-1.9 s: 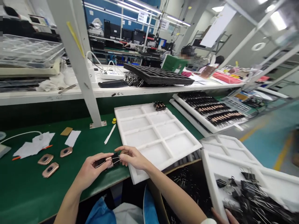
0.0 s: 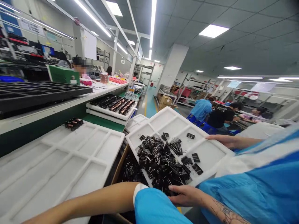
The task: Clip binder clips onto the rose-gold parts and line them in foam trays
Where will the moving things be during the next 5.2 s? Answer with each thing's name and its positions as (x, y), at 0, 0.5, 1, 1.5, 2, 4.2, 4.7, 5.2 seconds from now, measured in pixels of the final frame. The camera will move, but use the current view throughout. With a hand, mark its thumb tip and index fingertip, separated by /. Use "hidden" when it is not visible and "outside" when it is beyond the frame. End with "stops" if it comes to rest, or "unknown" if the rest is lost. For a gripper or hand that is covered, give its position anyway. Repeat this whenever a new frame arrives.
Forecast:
rose-gold part with black binder clips: hidden (22, 219) (13, 214) (57, 138) (57, 134) (60, 135) stops

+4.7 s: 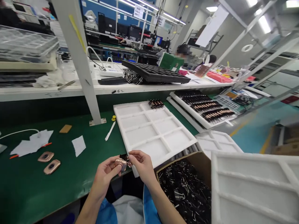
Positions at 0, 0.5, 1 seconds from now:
rose-gold part: (121, 164) (117, 160) (112, 158)
left hand: (122, 163)/(122, 158) (118, 159)/(119, 156) (113, 155)/(115, 154)
right hand: (130, 155)/(129, 154) (123, 168)/(124, 157) (123, 164)/(120, 152)

